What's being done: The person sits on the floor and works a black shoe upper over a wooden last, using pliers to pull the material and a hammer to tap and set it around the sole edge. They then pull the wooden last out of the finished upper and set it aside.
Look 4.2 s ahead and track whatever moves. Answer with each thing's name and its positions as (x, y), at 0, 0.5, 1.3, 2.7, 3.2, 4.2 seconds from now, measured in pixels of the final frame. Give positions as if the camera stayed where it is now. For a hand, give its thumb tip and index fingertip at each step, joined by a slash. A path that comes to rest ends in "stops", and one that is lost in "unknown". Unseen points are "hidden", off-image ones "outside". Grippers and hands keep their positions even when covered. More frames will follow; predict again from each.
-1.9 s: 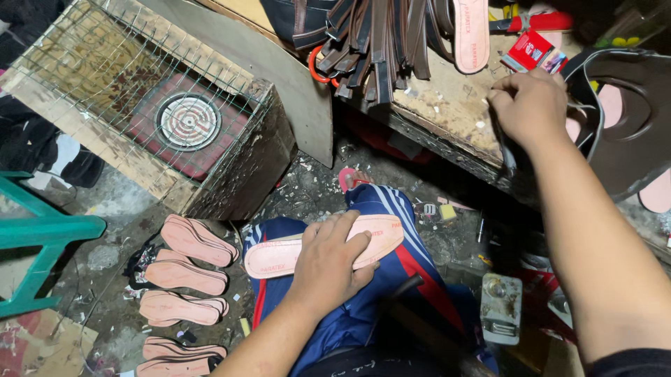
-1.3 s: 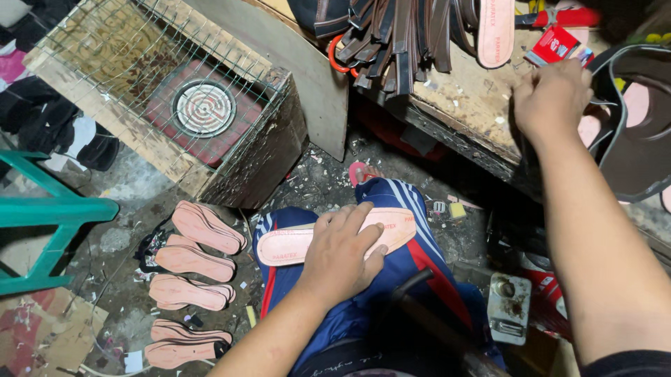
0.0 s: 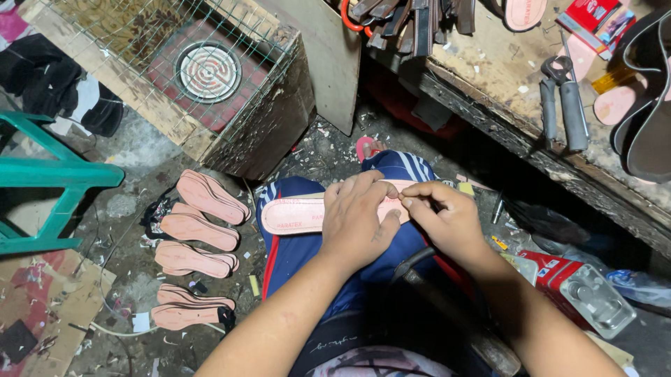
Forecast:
wooden shoe last with pink insole: (338, 212) (339, 211) (341, 206) (343, 207) (344, 207) (352, 227)
hammer with wooden handle: (435, 297) (435, 297) (435, 297) (452, 231) (444, 231) (437, 297)
left hand: (395, 216)/(392, 194) (393, 216)/(390, 195) (398, 204)/(394, 203) (400, 231)/(392, 195) (402, 230)/(391, 184) (371, 230)/(383, 192)
right hand: (411, 202)/(405, 195) (408, 204)/(404, 200) (433, 303)/(438, 272) (442, 247)/(447, 225) (441, 251)/(442, 245) (451, 286)/(452, 275)

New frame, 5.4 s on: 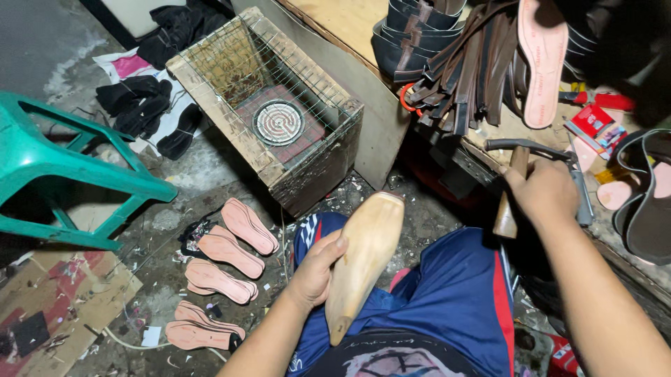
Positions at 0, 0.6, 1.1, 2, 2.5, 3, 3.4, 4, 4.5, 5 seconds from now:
wooden shoe last with pink insole: (364, 262) (364, 264) (346, 254) (332, 261) (344, 262) (329, 256) (312, 255) (353, 281) (371, 257) (374, 259)
hammer with wooden handle: (515, 180) (514, 181) (514, 181) (521, 184) (518, 248) (498, 190) (531, 178) (521, 178) stops
left hand: (343, 239)/(365, 232) (365, 264)/(363, 238) (350, 222)/(343, 204) (343, 230)/(335, 192) (365, 227)/(345, 190) (334, 219)/(343, 205) (303, 210)/(318, 198) (365, 255)/(355, 220) (351, 321)/(346, 259) (330, 310)/(357, 275)
right hand: (506, 170)/(532, 167) (386, 217)/(388, 199) (384, 253)/(385, 205) (501, 213)/(519, 217) (445, 265)/(456, 241) (491, 212)/(484, 214) (518, 189)/(511, 194) (385, 260)/(380, 239) (414, 219)/(403, 214) (415, 224)/(387, 195)

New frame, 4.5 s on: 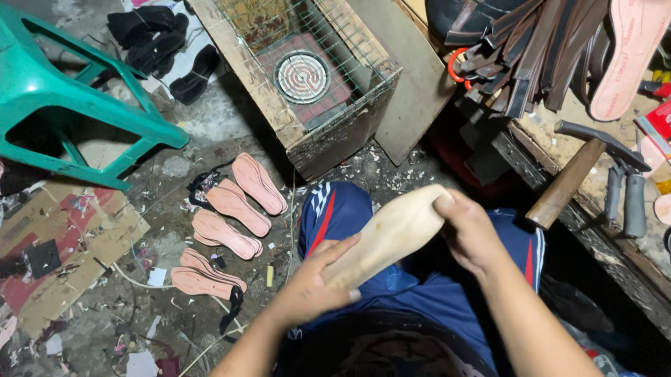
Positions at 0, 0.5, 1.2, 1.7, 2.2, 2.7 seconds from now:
wooden shoe last with pink insole: (386, 237) (391, 241) (233, 161) (267, 130) (285, 110) (292, 95)
left hand: (358, 300)/(360, 235) (339, 289)/(369, 254) (249, 206)/(231, 186) (262, 147)/(264, 137) (273, 133)/(280, 127) (284, 110)/(289, 107)
right hand: (438, 203)/(425, 195) (444, 212)/(413, 174) (498, 258)/(506, 247) (490, 263)/(499, 254) (490, 270)/(500, 263) (480, 258)/(495, 251)

